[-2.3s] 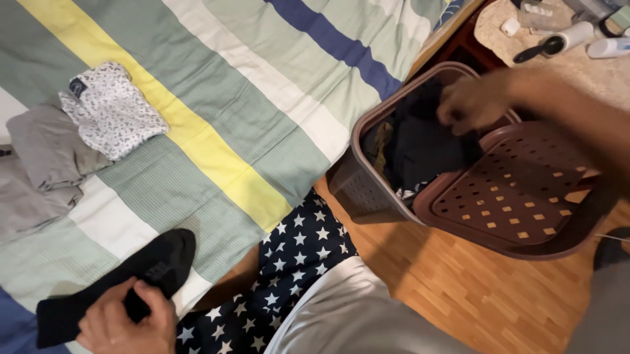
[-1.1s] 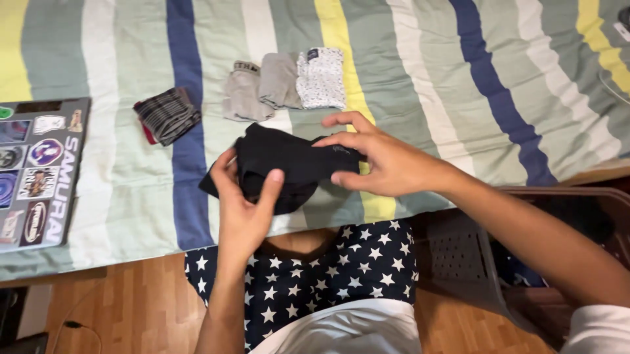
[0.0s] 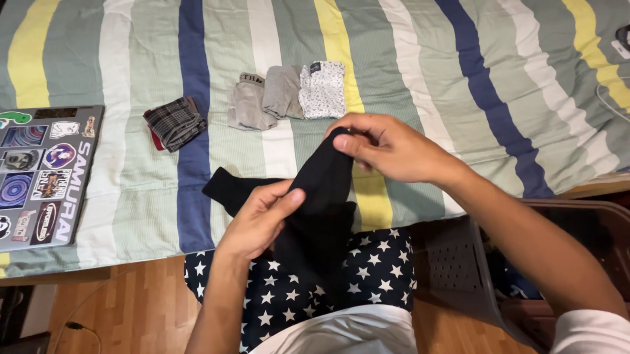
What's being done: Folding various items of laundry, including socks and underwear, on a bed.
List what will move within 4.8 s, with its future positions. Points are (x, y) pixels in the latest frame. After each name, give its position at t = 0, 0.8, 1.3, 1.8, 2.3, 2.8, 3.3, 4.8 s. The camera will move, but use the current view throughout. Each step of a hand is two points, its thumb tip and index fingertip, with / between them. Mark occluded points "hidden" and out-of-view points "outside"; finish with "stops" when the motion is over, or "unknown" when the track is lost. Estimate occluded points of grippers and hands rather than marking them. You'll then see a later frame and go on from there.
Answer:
black boxer briefs: (317, 211) (319, 189) (310, 182) (287, 106) (292, 158) (272, 206) (258, 147) (287, 139)
left hand: (299, 195)/(311, 179) (330, 187)/(291, 144) (241, 176)/(252, 157) (206, 166)/(196, 119) (298, 190)/(253, 127) (171, 222)/(168, 204) (164, 209)/(153, 197) (203, 183)/(223, 142)
right hand: (339, 139)/(328, 137) (300, 180)/(306, 107) (351, 130)/(348, 94) (399, 66)/(385, 54) (328, 139)/(316, 138) (378, 242)/(340, 190) (377, 159)/(355, 134) (386, 104)/(371, 76)

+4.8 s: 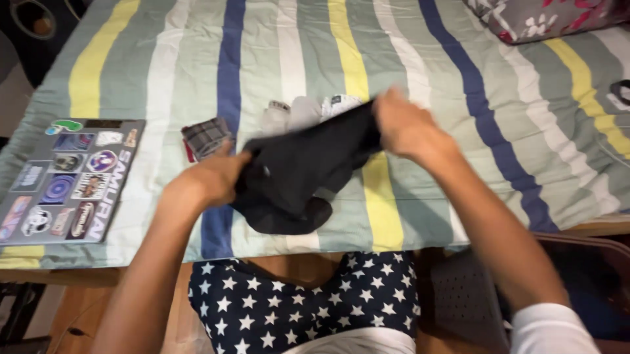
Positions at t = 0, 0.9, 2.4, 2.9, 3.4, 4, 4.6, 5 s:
black boxer briefs: (305, 162) (298, 199) (296, 165) (321, 146) (306, 181) (300, 194) (290, 189) (289, 193)
left hand: (225, 196)/(247, 161) (149, 183)/(153, 184) (201, 174)/(196, 154) (257, 133)/(265, 119) (302, 152)/(306, 147) (288, 138)/(284, 140) (251, 118)/(264, 120) (256, 125)/(266, 127)
right hand: (397, 138)/(385, 113) (451, 143)/(469, 138) (407, 120)/(425, 109) (373, 99)/(383, 95) (351, 181)/(343, 138) (339, 213)/(350, 187) (337, 195)/(344, 184) (339, 190)/(334, 178)

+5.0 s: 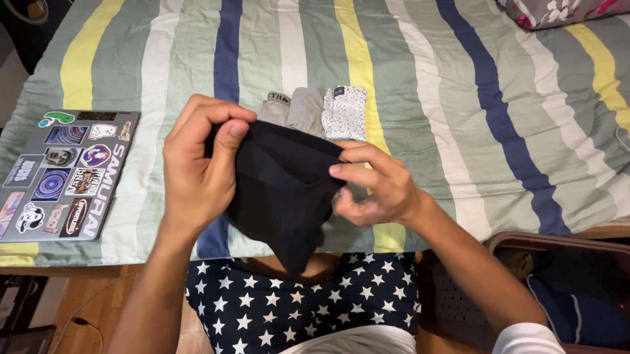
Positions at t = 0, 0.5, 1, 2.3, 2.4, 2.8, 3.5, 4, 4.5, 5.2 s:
black boxer briefs: (283, 187) (281, 186) (307, 169) (289, 185) (295, 190) (314, 180) (360, 200) (346, 188) (339, 189) (313, 198)
left hand: (245, 116)/(257, 118) (262, 135)/(236, 143) (264, 165)/(241, 109) (255, 135)/(259, 130) (270, 147)/(271, 136) (300, 140)/(300, 132) (340, 223)/(332, 225) (322, 176)/(308, 190) (317, 195)/(308, 193) (278, 194)/(306, 182)
right hand: (337, 183)/(331, 170) (338, 192)/(347, 178) (371, 152)/(387, 119) (341, 213)/(342, 190) (343, 225)/(339, 187) (358, 182)/(361, 176) (396, 219)/(394, 210) (366, 168)/(371, 168) (362, 171)/(373, 177) (316, 177)/(314, 177)

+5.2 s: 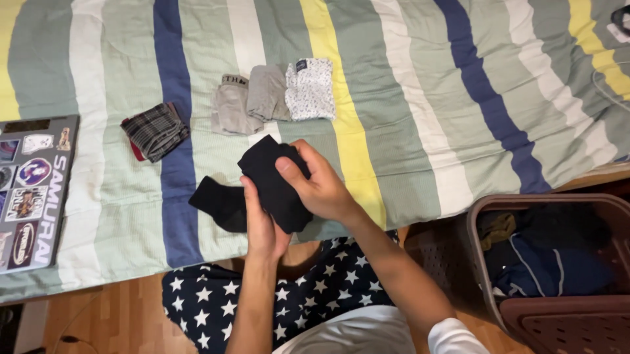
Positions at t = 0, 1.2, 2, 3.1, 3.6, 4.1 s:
black boxer briefs: (279, 182) (284, 179) (291, 174) (297, 79) (298, 79) (321, 62)
left hand: (239, 182)/(271, 162) (276, 179)/(243, 175) (312, 223)/(281, 154) (238, 203)/(228, 188) (238, 200)/(235, 190) (236, 201)/(229, 188)
right hand: (275, 161)/(275, 160) (301, 157)/(299, 151) (302, 195)/(298, 152) (288, 97)/(286, 75) (298, 108)/(285, 81) (351, 55)/(331, 39)

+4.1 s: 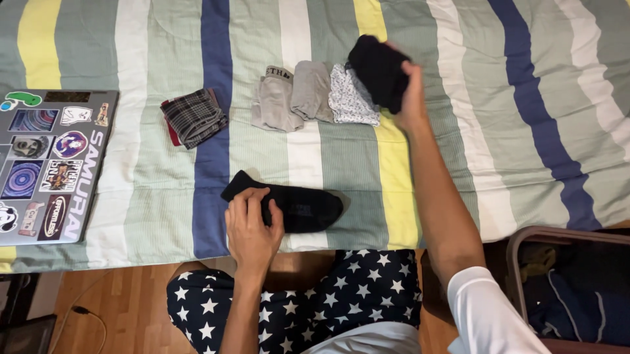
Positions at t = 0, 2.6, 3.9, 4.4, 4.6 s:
black boxer briefs: (380, 72) (361, 106) stops
long black sock: hidden outside (452, 224) (519, 256) (519, 256)
right hand: (406, 66)/(385, 46) outside (507, 196)/(508, 193) (599, 277)/(620, 286) (574, 276)/(591, 285)

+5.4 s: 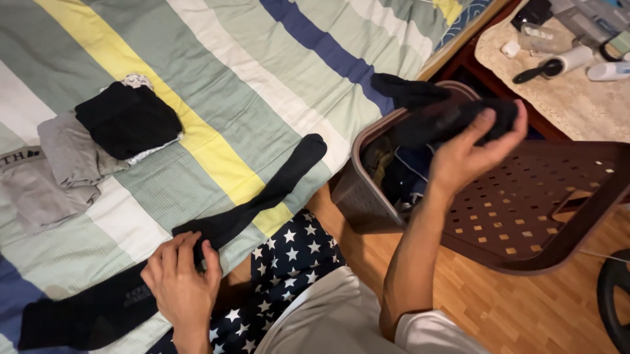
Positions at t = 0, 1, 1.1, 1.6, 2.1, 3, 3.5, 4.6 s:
short black sock: (93, 313) (93, 313) (93, 313) (93, 313) (83, 328) (108, 302) (124, 315) outside
short black sock: (455, 120) (175, 252) (166, 251) (31, 332) (52, 319) (84, 306) (96, 328) outside
crumpled black sock: (408, 91) (370, 109) stops
left hand: (207, 245)/(196, 234) (107, 297)/(67, 301) (94, 300)/(73, 304) outside outside (48, 344)/outside outside/(66, 344) outside
right hand: (490, 113)/(515, 106) (259, 191)/(239, 210) (257, 190)/(231, 208) (153, 261)/(118, 263) (160, 273)/(146, 278) (144, 283)/(118, 276) (106, 312)/(109, 309) outside

